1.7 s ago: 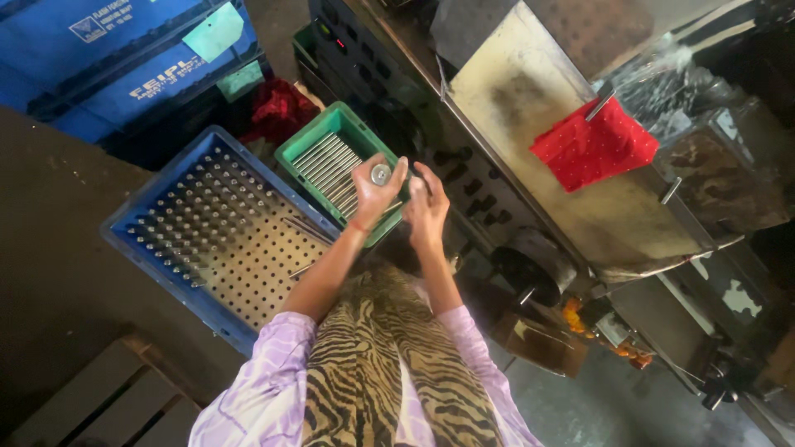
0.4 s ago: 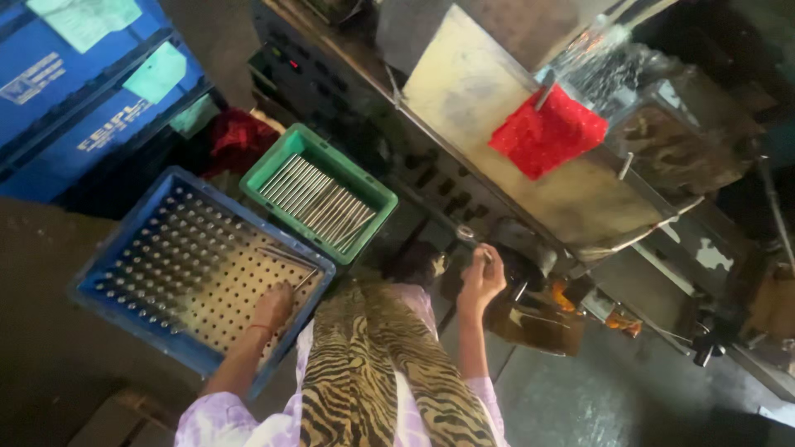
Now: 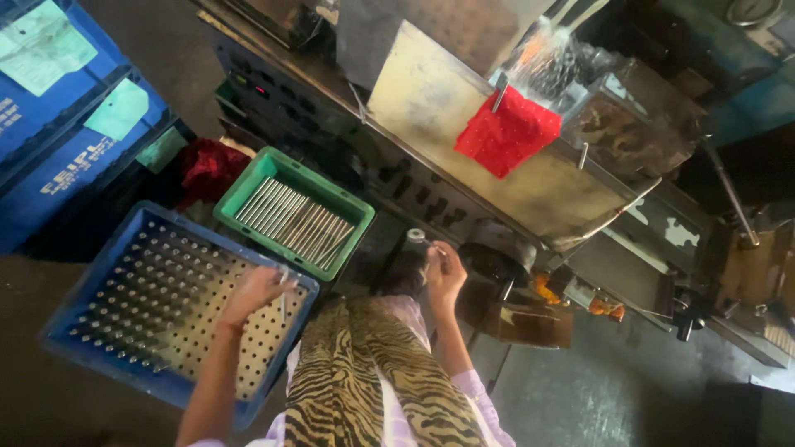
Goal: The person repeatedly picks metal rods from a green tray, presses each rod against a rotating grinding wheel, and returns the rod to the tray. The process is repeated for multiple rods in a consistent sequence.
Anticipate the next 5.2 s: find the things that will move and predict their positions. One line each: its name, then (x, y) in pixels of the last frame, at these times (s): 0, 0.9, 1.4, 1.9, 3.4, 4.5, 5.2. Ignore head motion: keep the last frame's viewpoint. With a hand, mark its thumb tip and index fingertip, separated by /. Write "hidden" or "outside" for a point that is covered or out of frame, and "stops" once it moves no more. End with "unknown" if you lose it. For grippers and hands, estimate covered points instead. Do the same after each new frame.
steel rod: (283, 296) (414, 262) (415, 240) (450, 227) (602, 26) outside outside
steel rod: hidden hidden hidden hidden (558, 15) (583, 25) (555, 25)
metal ring clamp with screw: (420, 237) (421, 254) (435, 215) (446, 221) (546, 31) (560, 5) (536, 11)
metal ring clamp with screw: hidden hidden hidden hidden (543, 0) outside (545, 3)
left hand: (298, 277)/(285, 284) (422, 265)/(431, 243) (448, 219)/(442, 218) (469, 228)/(460, 224) (575, 13)/(565, 11) (583, 12)/(570, 2) (568, 11)/outside
right hand: (432, 250)/(435, 243) (445, 244)/(433, 256) (455, 233)/(458, 232) (470, 243)/(472, 235) (769, 195)/(752, 217) (775, 201)/(758, 218) (775, 204)/(749, 221)

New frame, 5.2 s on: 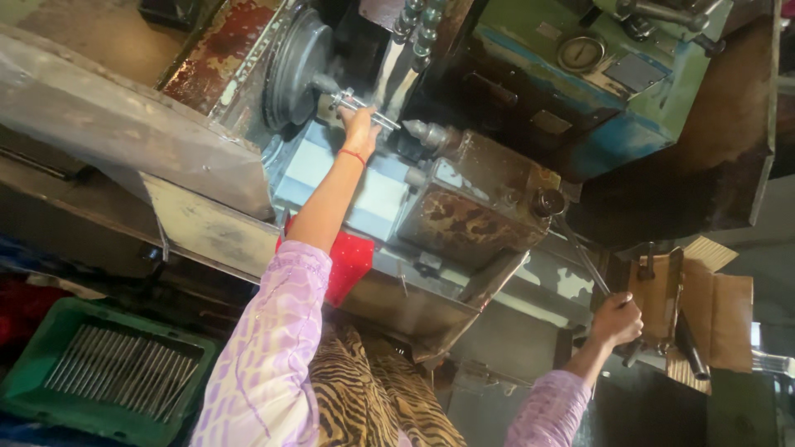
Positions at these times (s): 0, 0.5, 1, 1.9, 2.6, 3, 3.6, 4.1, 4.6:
steel rod: (370, 113) (360, 112) (366, 103) (192, 326) (153, 395) (141, 423) (140, 425) (118, 390) (90, 421)
metal ring clamp with screw: (345, 99) (347, 99) (335, 72) hidden hidden hidden hidden hidden hidden
metal ring clamp with screw: (348, 96) (337, 104) (340, 78) (163, 318) (110, 412) outside outside (53, 413) (102, 396)
small metal gauge block: (404, 283) (404, 283) (404, 283) (404, 265) (169, 415) (172, 423) (156, 439) (220, 412) (383, 310)
long metal lever: (586, 261) (584, 269) (591, 277) stops
left hand: (380, 98)/(357, 82) (377, 94)/(347, 78) (362, 65)/(350, 68) (164, 294)/(167, 288) (96, 376)/(96, 379) (62, 421)/(56, 425) (95, 409)/(90, 410) (54, 381)/(64, 385) (131, 382)/(111, 384)
right hand: (635, 284)/(618, 296) (612, 298)/(611, 313) (524, 368)/(522, 369) (398, 247)/(416, 257) (173, 395)/(184, 388) (179, 391)/(195, 391) (168, 417)/(180, 411) (256, 391)/(254, 383) (387, 276)/(404, 274)

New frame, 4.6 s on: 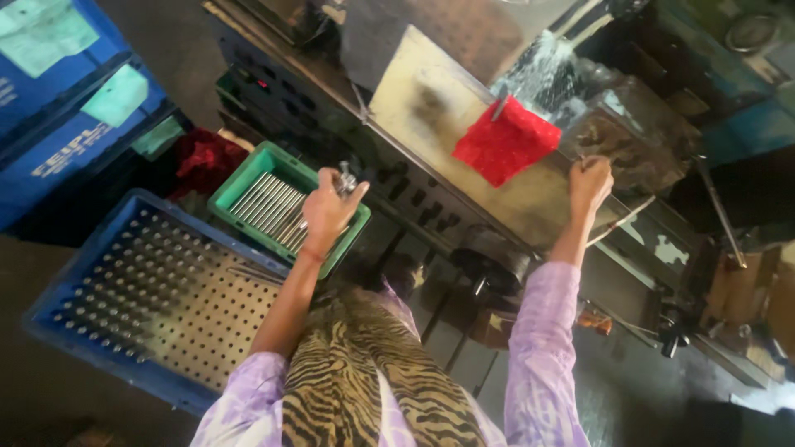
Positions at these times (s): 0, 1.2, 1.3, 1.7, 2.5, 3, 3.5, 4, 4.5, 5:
steel rod: (325, 205) (313, 216) (313, 189) (289, 208) hidden hidden hidden hidden hidden hidden
steel rod: hidden hidden hidden hidden (262, 288) (260, 258) (382, 242) (404, 229) (422, 217) (453, 210)
metal ring clamp with screw: (345, 184) (307, 188) (318, 175) (401, 184) (419, 235) (414, 231) (399, 211) (416, 225) (429, 215) (461, 208)
left hand: (360, 184)/(342, 184) (318, 180)/(323, 186) (328, 188)/(330, 190) (296, 204)/(296, 193) (255, 307)/(254, 290) (280, 262)/(279, 252) (398, 224)/(401, 204) (421, 238)/(419, 218) (447, 224)/(441, 220) (484, 219)/(476, 213)
right hand: (577, 148)/(588, 151) (331, 185)/(331, 180) (343, 176)/(343, 171) (425, 200)/(425, 195) (437, 249)/(436, 244) (431, 245)/(431, 238) (423, 231)/(422, 222) (450, 228)/(432, 244) (449, 234)/(456, 238) (481, 232)/(481, 229)

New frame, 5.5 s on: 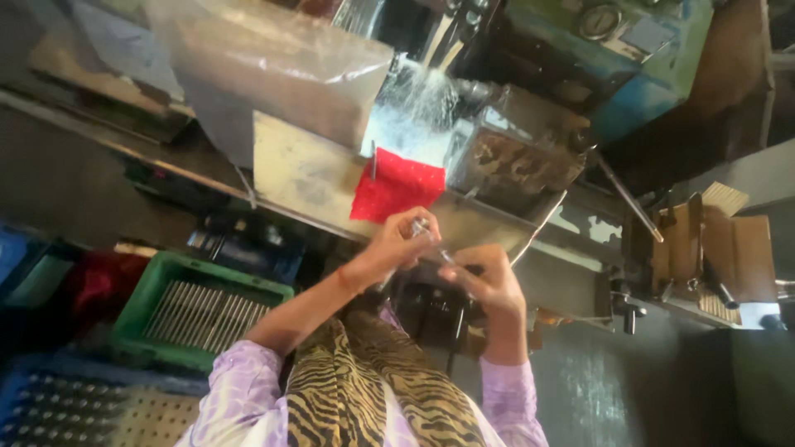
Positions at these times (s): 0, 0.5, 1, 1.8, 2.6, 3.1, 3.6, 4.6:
steel rod: (400, 257) (471, 185) (435, 103) (436, 91) (424, 67) (425, 68) (429, 68) (429, 60)
metal ring clamp with screw: hidden hidden (410, 56) (426, 52) (402, 56) (402, 58) (403, 59) (345, 165)
metal ring clamp with screw: (422, 230) (481, 182) (423, 75) (429, 55) (402, 54) (398, 51) (403, 53) (399, 44)
left hand: (435, 235)/(432, 234) (504, 182)/(496, 184) (450, 57)/(447, 57) (447, 53)/(435, 44) (434, 48)/(406, 42) (431, 46)/(401, 43) (433, 45)/(402, 40) (366, 165)/(362, 179)
right hand: (447, 273)/(455, 277) (497, 225)/(496, 225) (650, 189)/(654, 211) (671, 201)/(655, 219) (670, 201)/(656, 217) (662, 207)/(650, 225) (644, 227)/(648, 233) (553, 251)/(556, 252)

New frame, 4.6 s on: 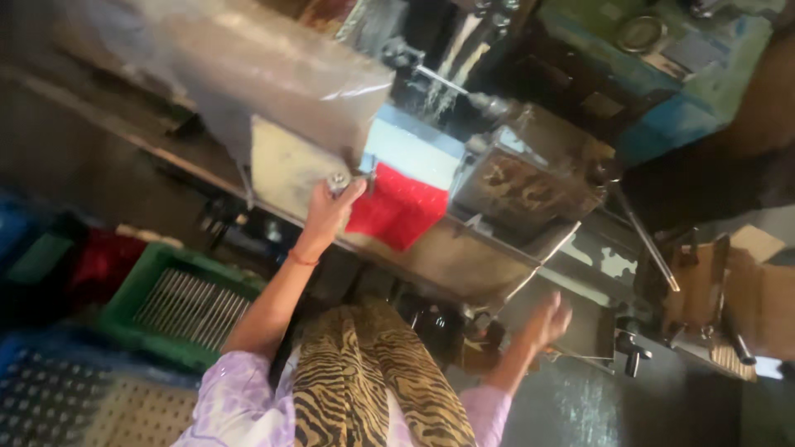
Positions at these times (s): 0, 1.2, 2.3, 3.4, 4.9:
steel rod: (439, 78) (232, 306) (255, 318) (221, 316) (163, 344)
metal ring clamp with screw: (338, 183) (212, 308) (210, 318) (221, 318) (158, 342)
small metal gauge block: (470, 223) (256, 312) (296, 317) (466, 228) (466, 228)
left hand: (361, 183)/(356, 197) (222, 303)/(227, 293) (197, 285)/(198, 277) (244, 298)/(237, 322) (178, 313)/(181, 328)
right hand: (554, 289)/(557, 290) (244, 304)/(253, 319) (324, 303)/(314, 312) (278, 305)/(272, 317) (198, 328)/(201, 319)

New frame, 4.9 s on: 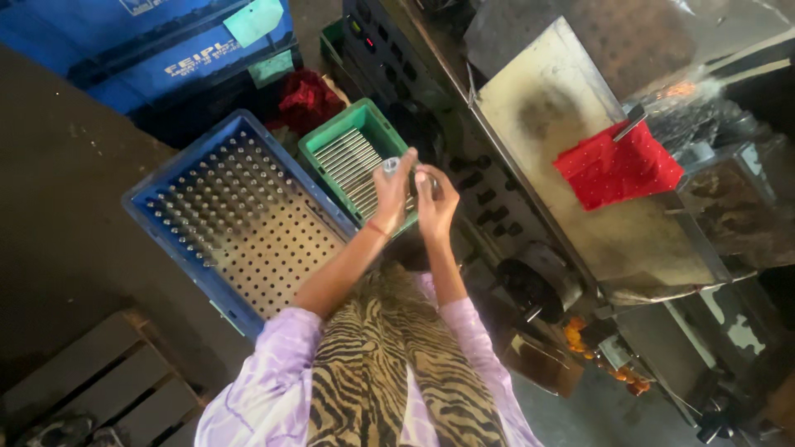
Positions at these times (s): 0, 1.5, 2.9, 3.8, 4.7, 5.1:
steel rod: hidden (322, 196) (463, 229) (535, 204) (742, 204) (689, 119)
metal ring clamp with screw: (394, 166) (476, 228) (495, 199) (577, 189) (727, 209) (699, 85)
left hand: (418, 152)/(409, 166) (336, 192)/(336, 188) (512, 207)/(506, 207) (594, 200)/(588, 202) (769, 221)/(760, 216) (743, 80)/(730, 74)
right hand: (425, 173)/(421, 168) (489, 243)/(489, 237) (523, 231)/(517, 226) (577, 220)/(584, 217) (697, 244)/(711, 243) outside

